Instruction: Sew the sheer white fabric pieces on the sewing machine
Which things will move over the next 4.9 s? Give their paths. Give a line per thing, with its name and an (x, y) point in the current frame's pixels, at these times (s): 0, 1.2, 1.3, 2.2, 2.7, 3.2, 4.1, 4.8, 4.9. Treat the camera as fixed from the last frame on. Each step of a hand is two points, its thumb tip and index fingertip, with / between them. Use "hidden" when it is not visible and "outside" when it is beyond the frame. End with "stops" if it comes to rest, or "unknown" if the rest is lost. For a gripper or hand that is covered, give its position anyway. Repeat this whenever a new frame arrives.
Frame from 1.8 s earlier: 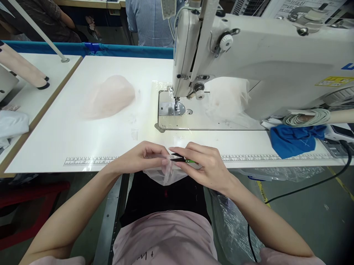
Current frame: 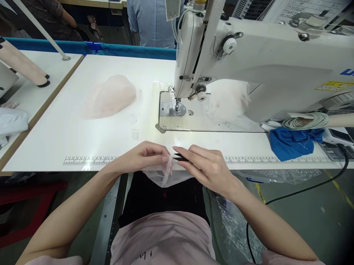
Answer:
green thread snips: (186, 159) (178, 159) (177, 159) (200, 148) (189, 154) (192, 149) (175, 150) stops
left hand: (171, 159)/(173, 170) (171, 159)/(172, 171) (171, 158)/(172, 171) (172, 155)/(172, 170) (171, 154)/(172, 169) (173, 156)/(172, 161) (171, 150)/(173, 156) stops
right hand: (181, 162)/(176, 148) (179, 161)/(173, 151) (179, 161)/(173, 152) (186, 146)/(190, 149) (170, 159)/(169, 150) (177, 146)/(177, 148) (178, 152)/(171, 139) stops

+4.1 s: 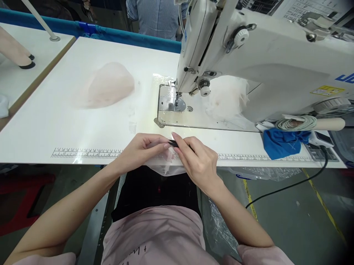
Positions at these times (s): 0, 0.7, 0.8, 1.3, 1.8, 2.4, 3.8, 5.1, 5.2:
green thread snips: (177, 145) (177, 145) (177, 145) (188, 141) (199, 156) (186, 177) (235, 128) stops
sheer white fabric piece: (166, 162) (167, 162) (167, 163) (168, 161) (167, 161) (167, 158) (177, 154) (166, 135) (165, 135)
left hand: (171, 144)/(173, 151) (172, 145)/(172, 151) (172, 145)/(174, 150) (173, 145)/(173, 153) (168, 145)/(170, 146) (159, 142)/(161, 145) (162, 149)/(168, 148) (156, 118)/(153, 120) (157, 130)/(154, 127)
right hand: (178, 147)/(172, 134) (178, 148)/(172, 135) (178, 147)/(172, 135) (176, 143)/(169, 133) (178, 150)/(176, 151) (179, 162)/(170, 167) (200, 145)/(195, 126) (178, 131)/(177, 130) (178, 125)/(175, 126)

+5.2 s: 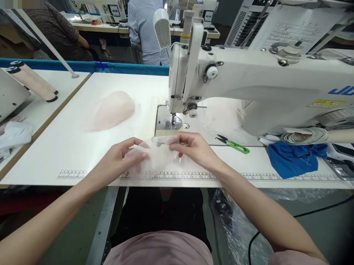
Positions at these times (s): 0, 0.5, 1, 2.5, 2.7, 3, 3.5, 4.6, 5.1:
sheer white fabric piece: (158, 156) (167, 146) (169, 140) hidden (173, 137) (169, 140) stops
left hand: (149, 151)/(148, 148) (170, 137)/(168, 135) (171, 121)/(167, 128) unknown
right hand: (169, 146)/(167, 146) (172, 141)/(169, 133) (173, 134)/(172, 129) unknown

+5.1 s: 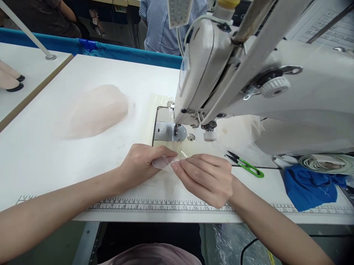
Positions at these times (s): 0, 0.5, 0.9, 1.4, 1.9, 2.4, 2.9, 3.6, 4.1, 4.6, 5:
sheer white fabric piece: (168, 166) (170, 168) (175, 156) (177, 154) (177, 152) (177, 149) (177, 145) stops
left hand: (171, 156)/(174, 156) (169, 163)/(163, 166) (168, 154)/(178, 150) (171, 155)/(181, 147) (170, 152)/(182, 143) (171, 153)/(182, 144) (172, 158)/(181, 149) (171, 155)/(180, 145) (171, 151)/(181, 141) stops
right hand: (179, 169)/(176, 172) (181, 157)/(179, 162) (178, 141)/(176, 145) (187, 147)/(178, 141) (190, 148)/(182, 142) (190, 147)/(182, 142) (189, 146)/(179, 133) (188, 150)/(179, 140) (188, 149)/(181, 139) stops

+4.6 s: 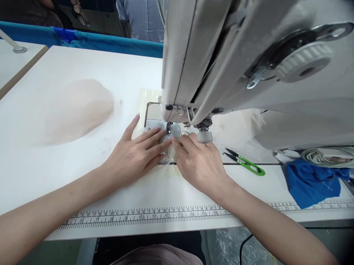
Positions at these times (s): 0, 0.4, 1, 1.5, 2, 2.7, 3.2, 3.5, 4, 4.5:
sheer white fabric piece: (169, 146) (169, 146) (165, 147) (168, 139) (166, 145) (166, 141) stops
left hand: (162, 152)/(174, 141) (163, 151)/(174, 140) (151, 169)/(157, 164) (168, 143)/(163, 145) (165, 157)/(165, 155) (161, 157)/(170, 150) (161, 147)/(173, 139) (160, 152)/(171, 145) (161, 151)/(169, 144) (160, 145)/(170, 139)
right hand: (183, 149)/(174, 139) (183, 148)/(175, 141) (181, 147)/(174, 152) (177, 133)/(176, 137) (179, 150)/(177, 155) (179, 149)/(178, 155) (183, 139)/(176, 145) (173, 149)/(171, 142) (173, 148)/(171, 140) (174, 145)/(172, 137)

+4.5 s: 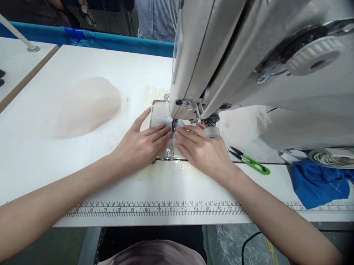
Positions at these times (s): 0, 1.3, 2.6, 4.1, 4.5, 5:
left hand: (166, 142)/(176, 136) (155, 133)/(171, 132) (162, 145)/(173, 137) (162, 145)/(174, 138) (163, 142)/(174, 134) (164, 142)/(174, 133)
right hand: (179, 142)/(177, 134) (179, 149)/(174, 149) (179, 139)/(179, 132) (186, 141)/(181, 148) (185, 139)/(178, 142) (177, 146)/(177, 141)

